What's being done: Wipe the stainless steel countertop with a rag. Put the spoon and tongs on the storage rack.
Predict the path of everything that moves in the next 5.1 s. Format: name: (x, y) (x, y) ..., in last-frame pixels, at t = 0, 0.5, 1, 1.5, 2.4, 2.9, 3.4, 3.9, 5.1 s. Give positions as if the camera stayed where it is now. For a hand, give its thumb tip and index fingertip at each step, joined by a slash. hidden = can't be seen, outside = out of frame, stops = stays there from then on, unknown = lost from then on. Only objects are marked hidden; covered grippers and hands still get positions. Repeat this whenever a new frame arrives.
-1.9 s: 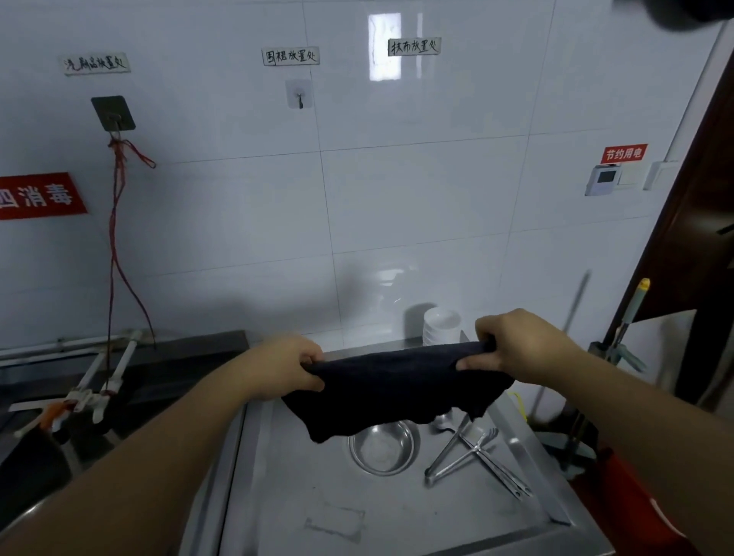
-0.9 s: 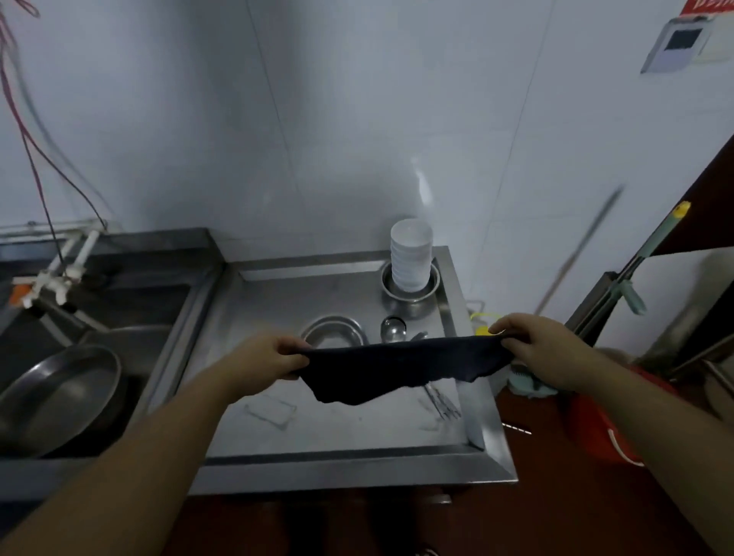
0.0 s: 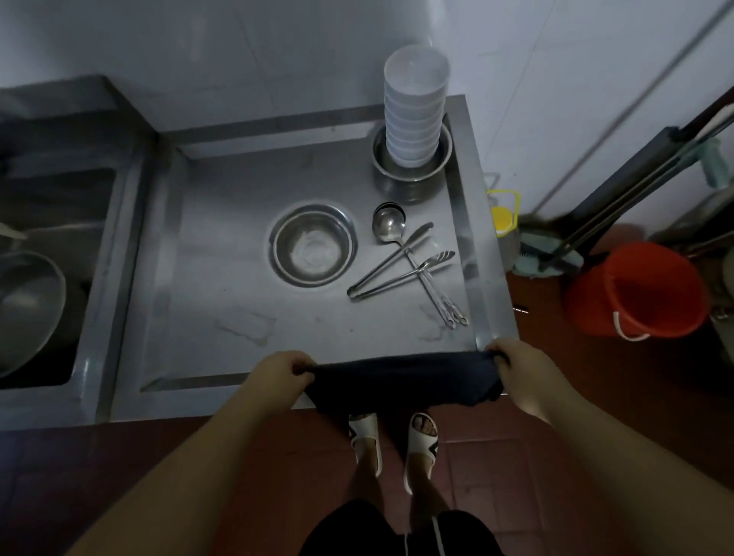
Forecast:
metal tongs: (398, 269) (398, 269) (398, 269) (398, 269) (397, 265) (406, 268) (402, 263) (350, 267) (319, 253)
long-handled metal spoons: (417, 267) (417, 267) (417, 267) (417, 267) (409, 252) (414, 263) (413, 262) (410, 256) (403, 250)
left hand: (310, 373)/(318, 372) (309, 360)/(315, 355) (371, 395)/(370, 360) (349, 379)/(347, 352) (360, 291)/(353, 271) (392, 287)/(381, 261) (380, 276)/(376, 265) (344, 289)/(333, 272) (305, 288)/(293, 277)
right hand: (501, 358)/(484, 359) (491, 361)/(480, 347) (447, 374)/(447, 350) (458, 358)/(456, 341) (430, 280)/(436, 281) (437, 284)/(445, 282) (435, 286)/(443, 283) (420, 268)/(425, 263) (411, 260)/(421, 270)

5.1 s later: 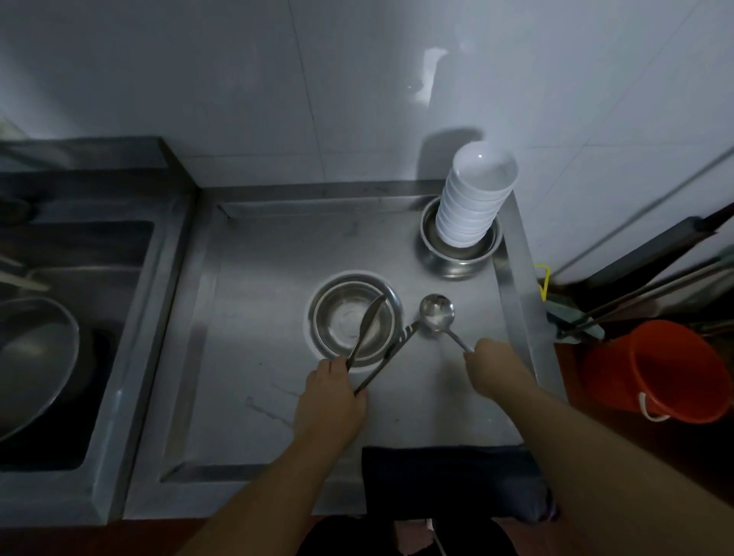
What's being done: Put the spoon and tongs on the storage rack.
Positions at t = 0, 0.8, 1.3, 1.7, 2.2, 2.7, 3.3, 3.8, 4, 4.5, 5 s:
metal tongs: (374, 340) (373, 410) outside hidden hidden hidden hidden hidden hidden hidden hidden
long-handled metal spoons: (454, 336) (473, 359) (325, 542) outside hidden hidden hidden hidden hidden hidden hidden
left hand: (363, 383)/(348, 367) (372, 451)/(339, 437) outside unknown
right hand: (469, 352)/(478, 363) (492, 358)/(512, 366) (379, 504)/(414, 508) outside unknown

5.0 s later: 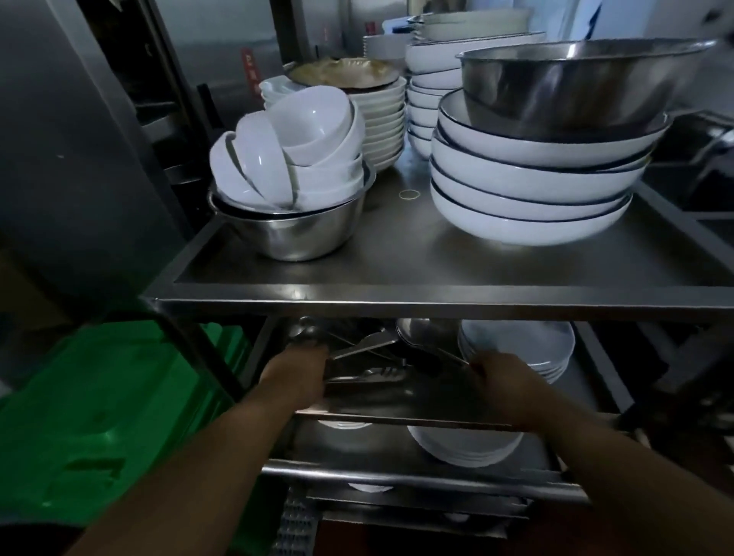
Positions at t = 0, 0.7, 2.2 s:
metal tongs: (358, 361) (344, 378) (328, 374)
long-handled metal spoons: (447, 353) (417, 366) (417, 390)
left hand: (322, 379)/(326, 359) (312, 374)/(325, 361) (352, 402)/(358, 373)
right hand: (466, 367)/(468, 379) (439, 377)/(439, 380) (449, 391)/(448, 390)

